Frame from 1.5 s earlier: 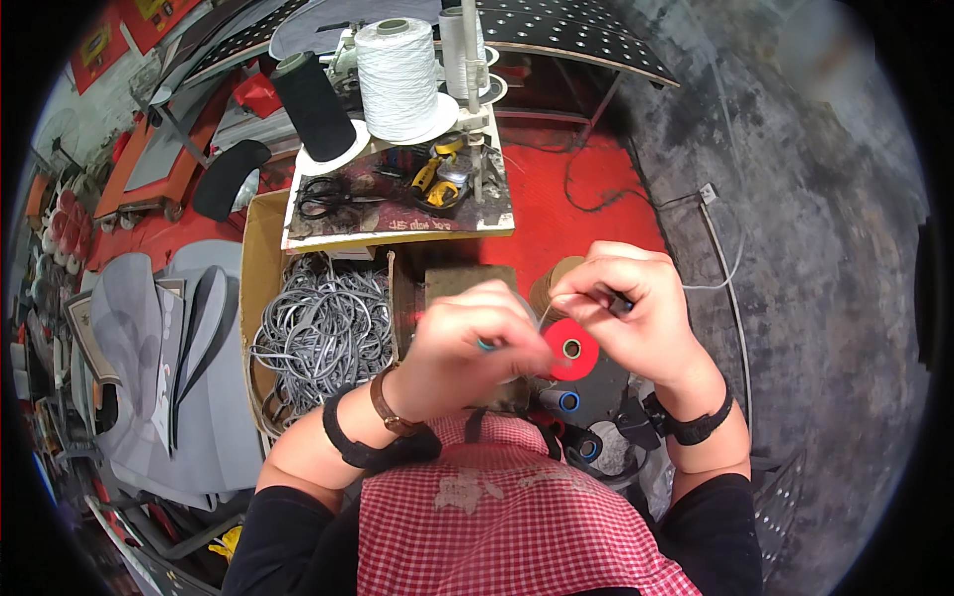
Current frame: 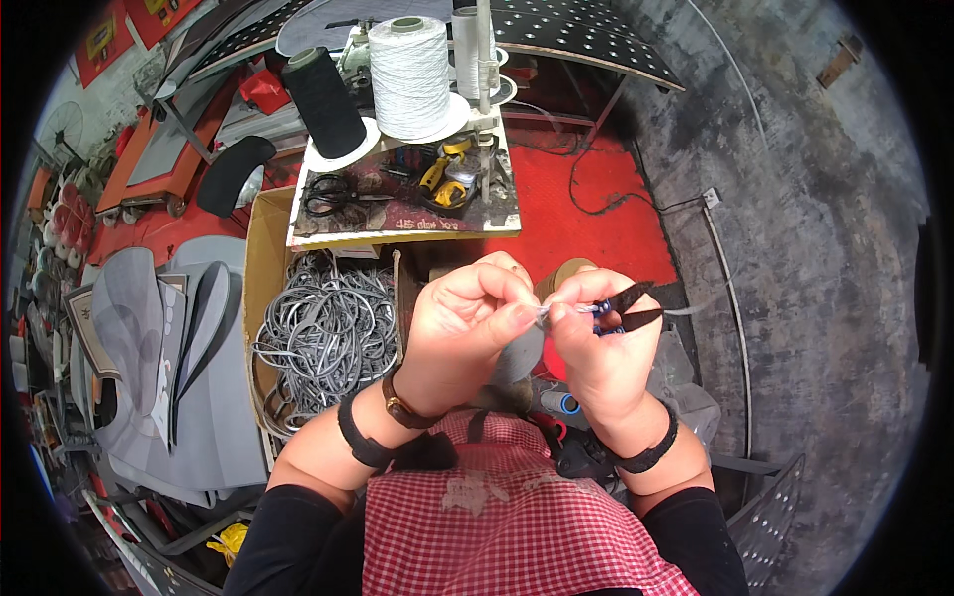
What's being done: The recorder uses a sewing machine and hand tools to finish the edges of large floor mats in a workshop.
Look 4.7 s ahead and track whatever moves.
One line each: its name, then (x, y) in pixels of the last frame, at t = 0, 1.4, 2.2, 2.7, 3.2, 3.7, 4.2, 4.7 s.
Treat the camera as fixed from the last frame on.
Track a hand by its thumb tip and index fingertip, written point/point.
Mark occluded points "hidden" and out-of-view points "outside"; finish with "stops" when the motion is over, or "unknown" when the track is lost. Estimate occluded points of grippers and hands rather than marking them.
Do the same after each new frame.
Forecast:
black and blue thread snips: (623, 310) (645, 378) (641, 375) (627, 301) (610, 331) (605, 336) (596, 294) (637, 369)
gray binding strip: (543, 311) (563, 375) (574, 382) (542, 298) (517, 289) (528, 336) (537, 290) (542, 337)
left hand: (527, 315)/(528, 308) (558, 394)/(548, 379) (559, 402)/(551, 384) (538, 321)/(543, 319) (496, 286)/(502, 272) (523, 354)/(511, 333) (520, 348)/(521, 335) (502, 304)/(500, 313)
right hand: (548, 310)/(552, 305) (578, 375)/(577, 361) (584, 372)/(588, 363) (573, 300)/(565, 280) (545, 327)/(552, 331) (540, 345)/(540, 321) (546, 281)/(538, 264) (569, 357)/(570, 357)

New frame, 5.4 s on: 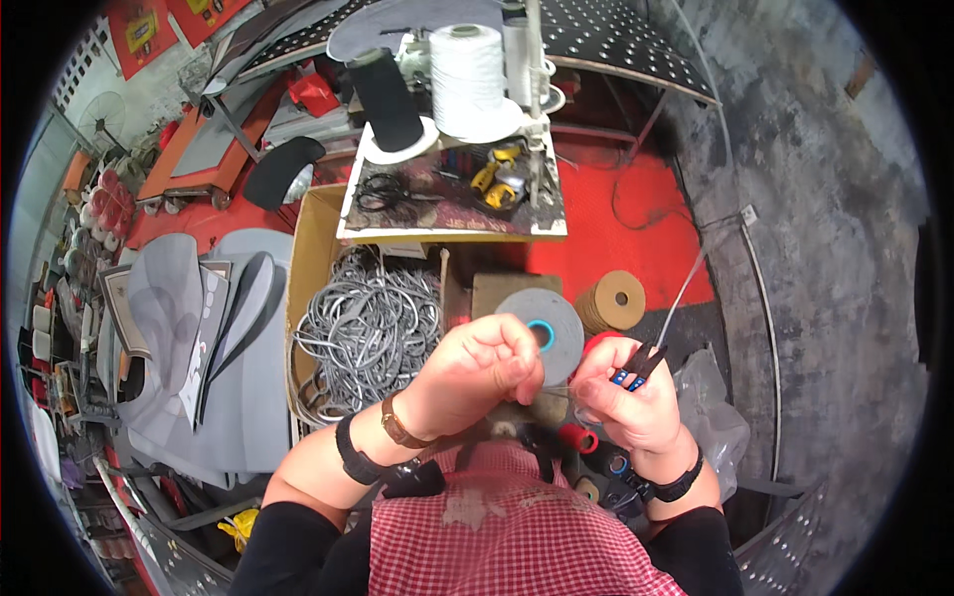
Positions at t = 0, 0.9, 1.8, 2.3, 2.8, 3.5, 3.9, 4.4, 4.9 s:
black and blue thread snips: (638, 367) (543, 25) (435, 243) hidden hidden hidden (372, 93) (356, 81) (364, 79)
gray binding strip: (678, 298) (557, 22) hidden hidden hidden hidden hidden hidden (407, 64)
left hand: (526, 363)/(522, 366) (249, 381)/(252, 371) (254, 292)/(255, 290) (249, 318)/(246, 318) (277, 257)/(272, 260) (342, 150)/(342, 160) (383, 138)/(384, 141) (353, 143)/(356, 143) (366, 144)/(369, 146)
right hand: (582, 390)/(585, 388) (537, 35)/(545, 21) (433, 228)/(438, 241) (396, 403)/(404, 414) (327, 334)/(329, 345) (336, 151)/(341, 155) (369, 93)/(373, 90) (356, 79)/(365, 76) (365, 73)/(362, 77)

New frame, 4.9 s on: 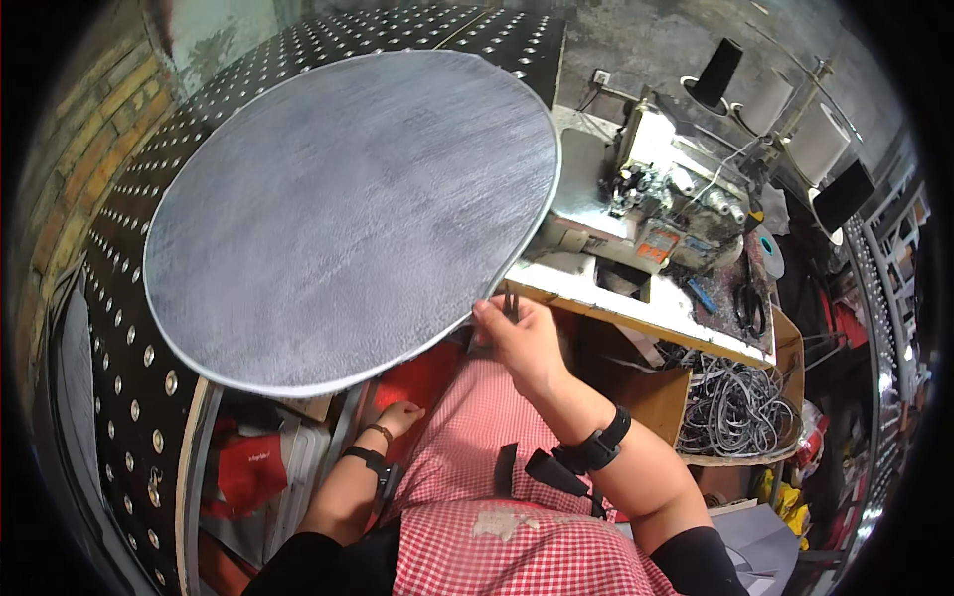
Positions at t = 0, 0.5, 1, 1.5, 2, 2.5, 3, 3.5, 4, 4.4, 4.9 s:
black and blue thread snips: (511, 308) (596, 329) (648, 262) (629, 231) (617, 238) (644, 228) (716, 254) (712, 272) (749, 282) (619, 232) (618, 232)
gray binding strip: (715, 176) (715, 176) (715, 176) (715, 176) (715, 176) (715, 176) (715, 176) (715, 176) (715, 176) (601, 207) (593, 216)
round gray floor mat: (352, 216) (352, 216) (348, 197) (337, 158) stops
left hand: (425, 411)/(417, 410) (410, 390)/(416, 407) (362, 283)/(362, 257) (592, 152)/(591, 136) (607, 109)/(599, 112) (583, 177)/(581, 153) (592, 191)/(596, 157) (580, 177)/(581, 171) (565, 192)/(571, 189) (568, 215)/(575, 210) (574, 209)/(577, 206)
right hand: (478, 302)/(477, 318) (570, 326)/(562, 329) (625, 252)/(622, 254) (624, 227)/(628, 216) (618, 231)/(617, 214) (652, 218)/(648, 190) (691, 228)/(699, 233) (701, 248)/(706, 256) (734, 268)/(737, 271) (613, 237)/(629, 232) (606, 229)/(623, 226)

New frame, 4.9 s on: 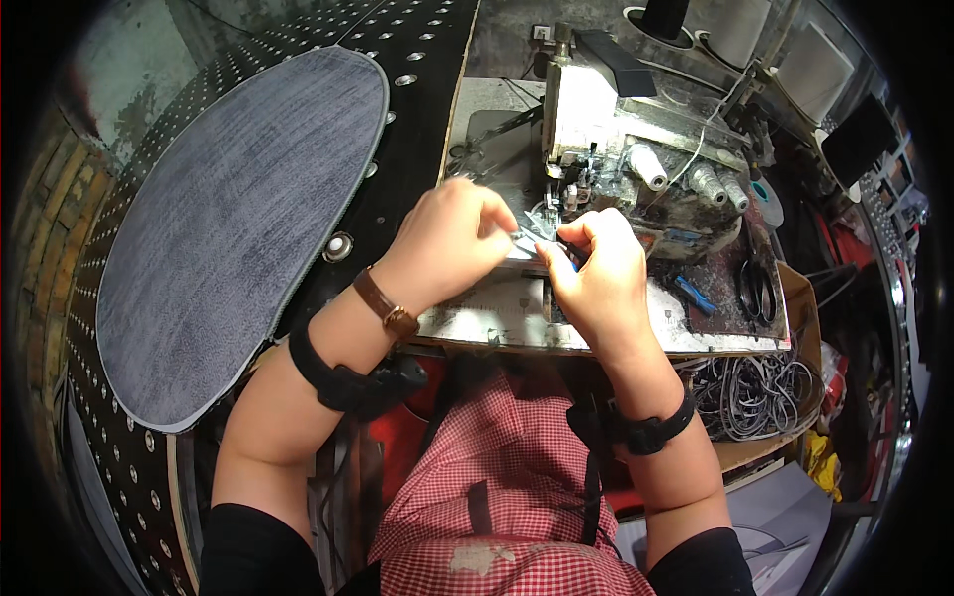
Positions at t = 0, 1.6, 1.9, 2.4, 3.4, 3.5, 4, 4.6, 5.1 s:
black and blue thread snips: (563, 249) (534, 231) (479, 372) hidden hidden hidden (409, 377) (595, 397) (608, 384)
gray binding strip: (525, 234) (491, 245) (490, 289) (417, 384) (313, 424) (373, 460) (442, 348) (446, 225) (529, 191)
left hand: (495, 231)/(500, 223) (466, 241)/(451, 232) (533, 226)/(522, 223) (504, 260)/(516, 244) (239, 364)/(253, 358) (364, 325)/(405, 310) (290, 311)/(331, 292) (384, 132)/(382, 130) (519, 184)/(503, 195)
right hand: (546, 248)/(570, 238) (529, 232)/(532, 227) (490, 320)/(477, 303) (414, 453)/(381, 443) (431, 347)/(417, 308) (372, 495)/(343, 476) (425, 384)/(394, 346) (559, 378)/(571, 330) (578, 370)/(578, 347)

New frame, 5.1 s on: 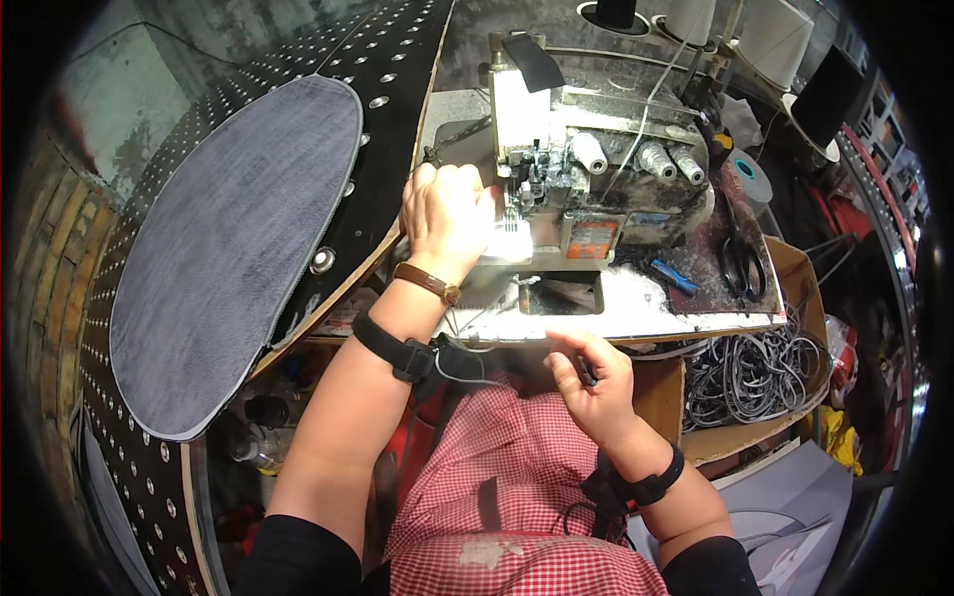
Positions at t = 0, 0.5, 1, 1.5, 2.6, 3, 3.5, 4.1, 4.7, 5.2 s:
black and blue thread snips: (584, 370) (565, 369) (380, 386) hidden (396, 362) hidden hidden hidden hidden hidden
gray binding strip: (484, 194) (485, 187) (378, 356) (508, 331) (433, 290) (445, 316) (687, 445) (533, 238) (457, 261) (467, 230)
left hand: (484, 189)/(470, 200) (466, 173)/(458, 188) (328, 399)/(330, 432) (461, 311)/(452, 293) (417, 337)/(408, 350) (427, 346)/(427, 352) (481, 296)/(491, 244) (446, 259)/(450, 245) (438, 159)/(430, 144) (458, 192)/(483, 167)
right hand: (554, 358)/(551, 335) (540, 359)/(538, 337) (405, 376)/(380, 374) (471, 391)/(470, 394) (457, 305)/(435, 302) (464, 352)/(444, 376) (746, 407)/(746, 403) (606, 303)/(604, 284) (443, 331)/(434, 303) (452, 309)/(432, 258)

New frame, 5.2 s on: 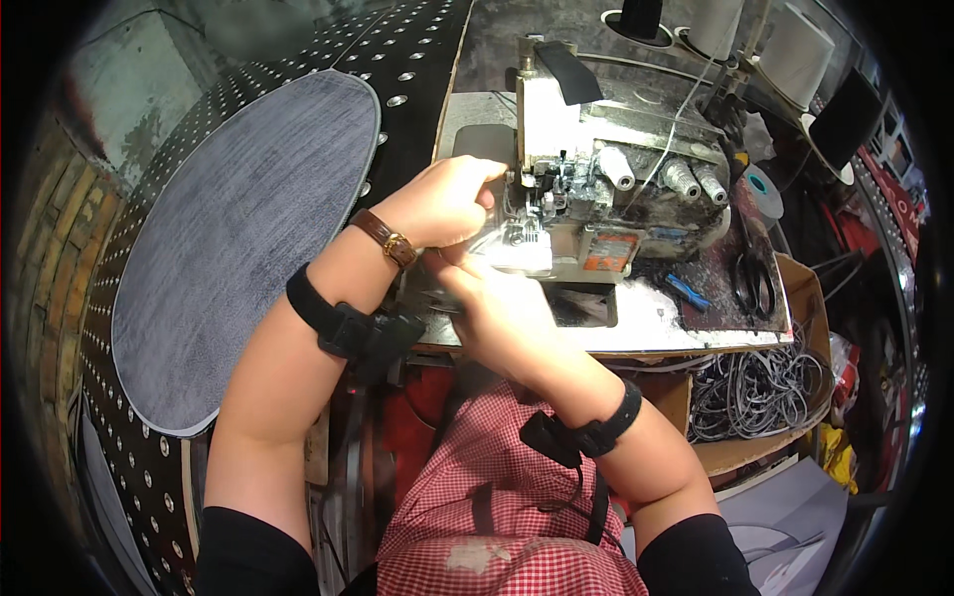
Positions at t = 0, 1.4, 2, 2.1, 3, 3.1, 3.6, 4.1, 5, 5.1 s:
black and blue thread snips: hidden (546, 273) (557, 287) (573, 283) (694, 253) stops
gray binding strip: (484, 238) (529, 238) (502, 245) (496, 232) (665, 130) stops
round gray floor mat: (238, 241) (238, 241) (238, 241) (238, 241) (224, 381) (230, 421) (275, 396) (307, 356) (316, 357) (318, 355)
left hand: (476, 198)/(501, 174) (502, 81)/(492, 84) (479, 199)/(467, 198) (472, 189)/(459, 186) (140, 548)/(140, 524) (141, 588)/(137, 560) (178, 556)/(171, 524) (176, 532)/(172, 496) (187, 534)/(180, 505) (187, 533)/(186, 505)
right hand: (465, 318)/(446, 264) (527, 260)/(547, 247) (571, 289)/(595, 262) (688, 246)/(689, 242) (465, 329)/(461, 297) (402, 341)/(396, 302) (480, 346)/(481, 299) (521, 280)/(519, 245) (533, 306)/(541, 270) (530, 306)/(539, 271)

